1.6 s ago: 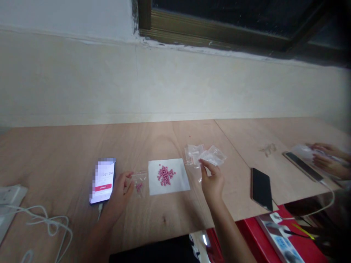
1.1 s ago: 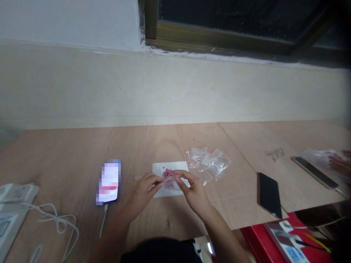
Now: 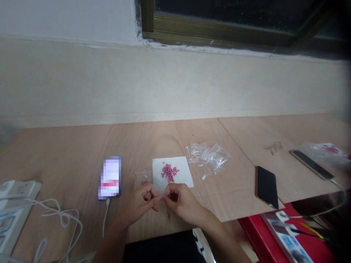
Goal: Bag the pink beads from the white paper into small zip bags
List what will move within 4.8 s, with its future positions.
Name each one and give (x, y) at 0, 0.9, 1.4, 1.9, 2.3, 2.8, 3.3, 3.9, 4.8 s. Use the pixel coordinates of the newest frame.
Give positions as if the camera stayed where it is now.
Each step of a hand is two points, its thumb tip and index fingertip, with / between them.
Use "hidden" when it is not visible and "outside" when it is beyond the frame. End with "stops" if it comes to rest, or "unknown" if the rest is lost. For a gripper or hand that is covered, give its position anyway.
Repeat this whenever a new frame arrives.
small clear zip bag: (161, 191) (159, 186) (156, 189) (149, 173) (148, 173) (149, 178) (151, 175) (153, 180) (153, 179)
left hand: (165, 198)/(156, 204) (151, 188)/(160, 181) (156, 195)/(161, 181) (151, 177)/(152, 166) (152, 178)/(151, 166) (156, 181)/(154, 171) (155, 180)/(153, 170) (158, 184)/(156, 173) (158, 184)/(157, 173)
right hand: (164, 198)/(165, 204) (161, 192)/(164, 199) (162, 186)/(162, 189) (163, 160)/(164, 164) (164, 161)/(164, 163) (170, 163)/(168, 163) (179, 168)/(178, 170) (177, 168)/(174, 166) (176, 168)/(176, 169)

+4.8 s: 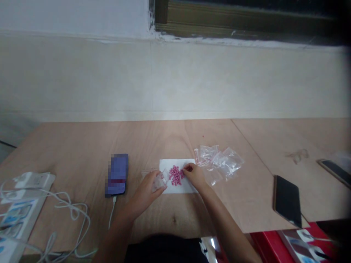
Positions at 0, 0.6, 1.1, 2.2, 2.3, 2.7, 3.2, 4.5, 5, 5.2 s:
small clear zip bag: (160, 181) (160, 181) (156, 179) (164, 171) (159, 173) (156, 180) (158, 186) (160, 175) (158, 181) (161, 180)
left hand: (165, 187)/(164, 175) (165, 186)/(164, 174) (156, 186)/(154, 170) (141, 181)/(138, 163) (155, 191)/(153, 168) (160, 186)/(161, 172) (162, 190)/(156, 170) (164, 179)/(164, 170) (161, 186)/(160, 176) (164, 185)/(163, 175)
right hand: (184, 170)/(183, 171) (168, 175)/(167, 177) (158, 178)/(160, 182) (166, 172)/(168, 177) (162, 177)/(164, 181) (181, 174)/(181, 168) (184, 171)/(183, 171) (183, 169)/(182, 169) (185, 170)/(184, 172) (177, 172)/(175, 172)

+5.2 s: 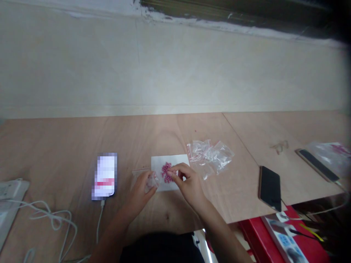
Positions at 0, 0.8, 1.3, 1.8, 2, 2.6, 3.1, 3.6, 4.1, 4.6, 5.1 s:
small clear zip bag: (152, 180) (152, 180) (155, 182) (152, 179) (153, 180) (156, 182) (153, 185) (152, 179) (155, 189) (159, 185) (160, 196)
left hand: (155, 185)/(155, 175) (154, 186)/(153, 174) (157, 188)/(157, 176) (153, 185)/(154, 173) (154, 186)/(155, 174) (158, 187)/(155, 175) (159, 195)/(151, 178) (156, 188)/(150, 172) (160, 197)/(156, 181) (159, 197)/(154, 183) (153, 189)/(154, 189)
right hand: (169, 172)/(168, 172) (178, 173)/(174, 173) (167, 179)/(165, 177) (176, 173)/(174, 174) (176, 173)/(175, 175) (162, 189)/(164, 181) (174, 176)/(171, 177) (175, 171)/(173, 173) (165, 185)/(163, 181) (176, 176)/(174, 180) (169, 187)/(168, 187)

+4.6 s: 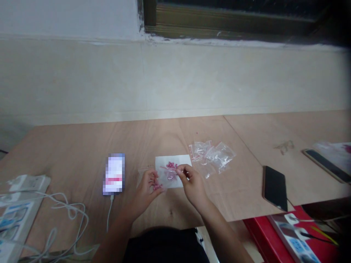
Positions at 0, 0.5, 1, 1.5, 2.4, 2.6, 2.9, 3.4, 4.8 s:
small clear zip bag: (162, 179) (164, 188) (165, 185) (164, 185) (163, 189) (162, 193) (147, 180) (144, 175) (144, 175)
left hand: (163, 189)/(158, 177) (157, 180)/(158, 181) (163, 182)/(163, 185) (159, 182)/(159, 185) (162, 187)/(163, 188) (157, 181)/(157, 185) (144, 172)/(144, 174) (137, 166)/(140, 164) (152, 182)/(153, 185)
right hand: (177, 169)/(176, 174) (171, 178)/(170, 179) (168, 179)/(169, 181) (170, 181)/(170, 183) (167, 184)/(169, 187) (162, 181)/(164, 185) (159, 184)/(161, 179) (173, 181)/(174, 181) (197, 163)/(196, 161)

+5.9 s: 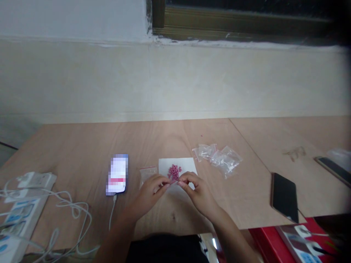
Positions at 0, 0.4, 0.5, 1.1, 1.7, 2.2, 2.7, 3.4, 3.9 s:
small clear zip bag: (174, 191) (169, 187) (167, 181) (165, 203) (167, 191) (170, 204) (161, 184) (160, 179) (160, 188)
left hand: (169, 186)/(172, 184) (164, 192)/(162, 196) (167, 192)/(162, 198) (160, 199)/(156, 203) (162, 192)/(170, 190) (172, 220)/(174, 196) (163, 194)/(163, 180) (159, 190)/(161, 176) (165, 194)/(161, 179)
right hand: (180, 182)/(180, 186) (171, 190)/(173, 194) (168, 191)/(168, 198) (171, 204)/(174, 214) (169, 195)/(169, 201) (172, 199)/(174, 210) (184, 170)/(183, 170) (183, 167)/(182, 170) (169, 181)/(168, 182)

